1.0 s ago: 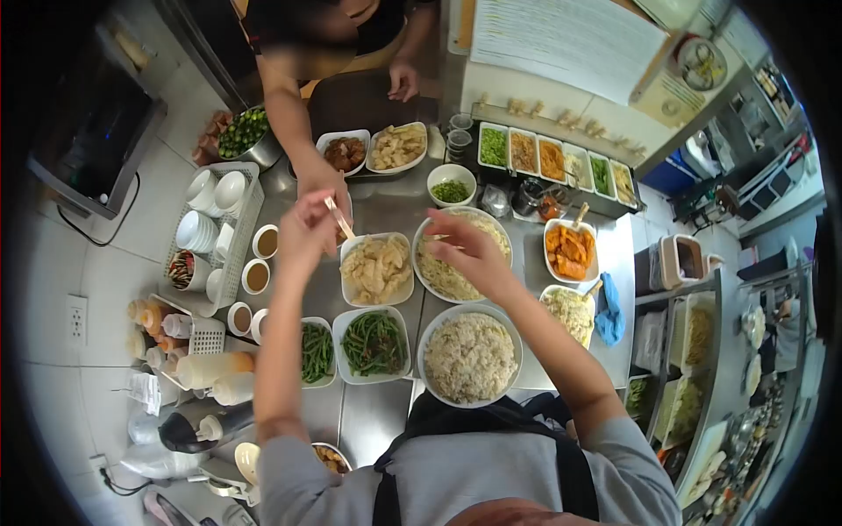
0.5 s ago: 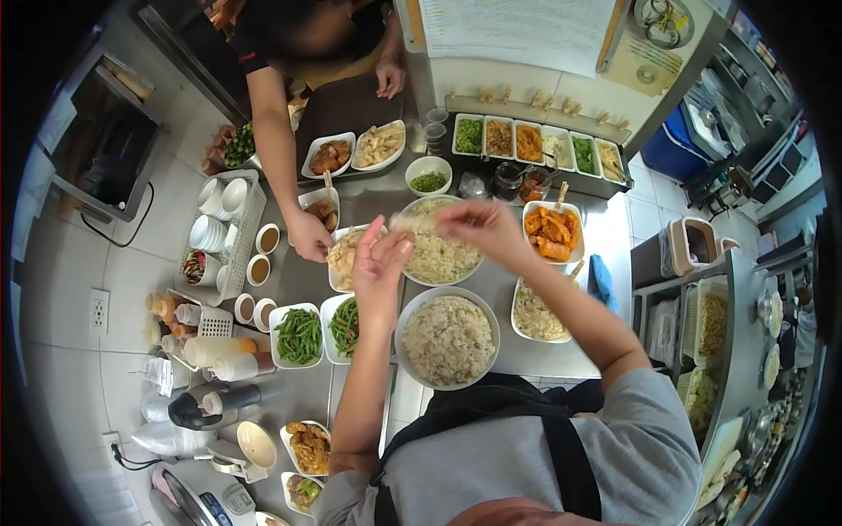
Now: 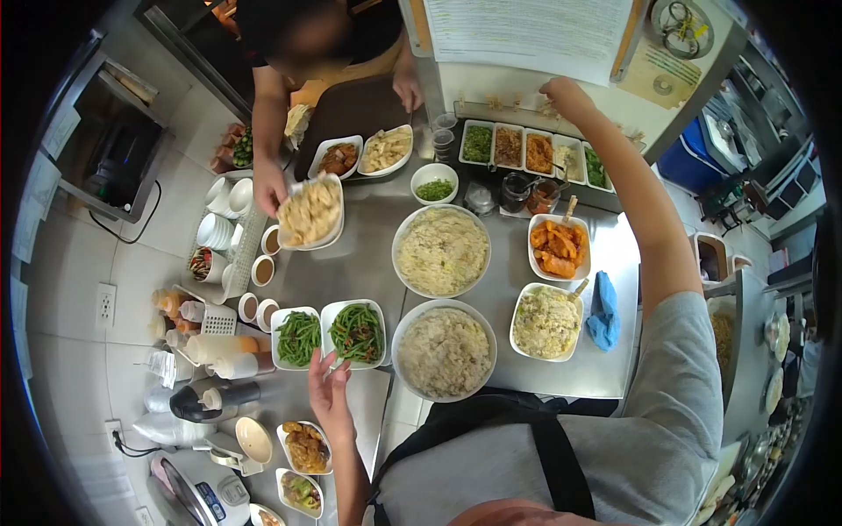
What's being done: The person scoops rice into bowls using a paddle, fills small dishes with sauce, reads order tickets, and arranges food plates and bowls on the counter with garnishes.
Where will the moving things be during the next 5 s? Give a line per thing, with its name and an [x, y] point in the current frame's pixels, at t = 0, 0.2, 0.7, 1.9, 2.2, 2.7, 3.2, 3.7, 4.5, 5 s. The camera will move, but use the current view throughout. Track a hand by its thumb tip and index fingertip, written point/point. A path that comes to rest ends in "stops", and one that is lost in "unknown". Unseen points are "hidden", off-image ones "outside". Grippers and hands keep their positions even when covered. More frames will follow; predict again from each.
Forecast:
white square dish of plain green beans: [297, 338] [297, 338] [297, 338] [295, 336] [300, 330] [305, 277] [305, 276] [305, 276] [303, 276] [310, 238]
large bowl of yellow egg fried rice: [441, 251] [441, 251] [441, 251] [441, 251] [441, 251] [441, 251] [436, 251] [431, 251] [383, 235] [383, 235]
left hand: [340, 371]/[318, 350] [327, 373]/[307, 351] [344, 352]/[332, 326] [300, 364]/[295, 363] [302, 354]/[293, 354] [302, 306]/[301, 305] [328, 357]/[327, 345] [322, 358]/[324, 346] [291, 305]/[288, 300] [295, 261]/[297, 259]
right hand: [552, 99]/[541, 88] [539, 93]/[534, 91] [543, 94]/[548, 94] [492, 289]/[490, 292] [495, 296]/[493, 292] [498, 293]/[496, 277] [476, 260]/[481, 242] [472, 260]/[474, 244] [442, 254]/[443, 245] [479, 316]/[481, 301]

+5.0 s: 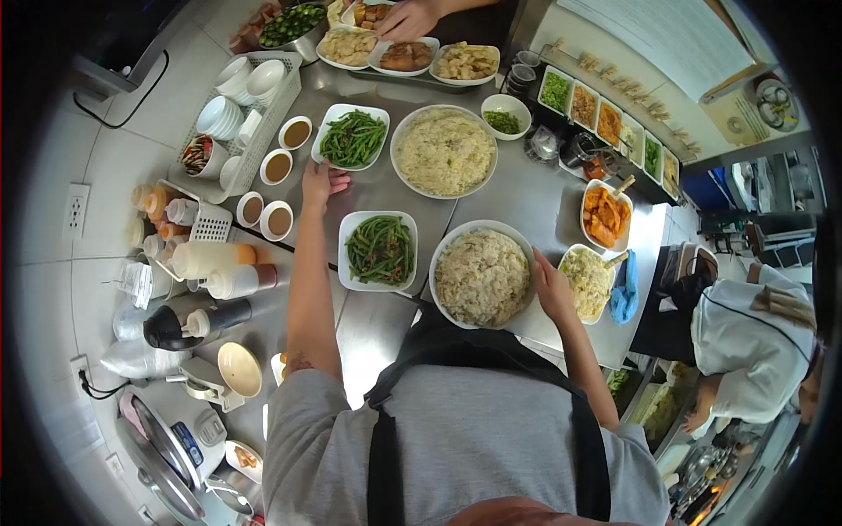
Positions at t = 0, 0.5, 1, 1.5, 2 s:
white square dish of green beans with minced meat: [378, 250] [379, 250] [371, 224] [370, 194] [370, 194]
small white bowl of chopped scallions: [505, 117] [506, 117] [526, 163] [555, 164] [555, 164]
metal seasoning shaker: [542, 145] [542, 145] [542, 145] [569, 159] [606, 164]
left hand: [326, 161]/[326, 158] [339, 253]/[338, 240] [332, 234]/[331, 221] [441, 194]/[444, 175] [524, 180]/[530, 176]
right hand: [537, 263]/[536, 248] [513, 128]/[522, 132] [536, 173]/[534, 172] [566, 171]/[563, 146] [584, 184]/[592, 149]

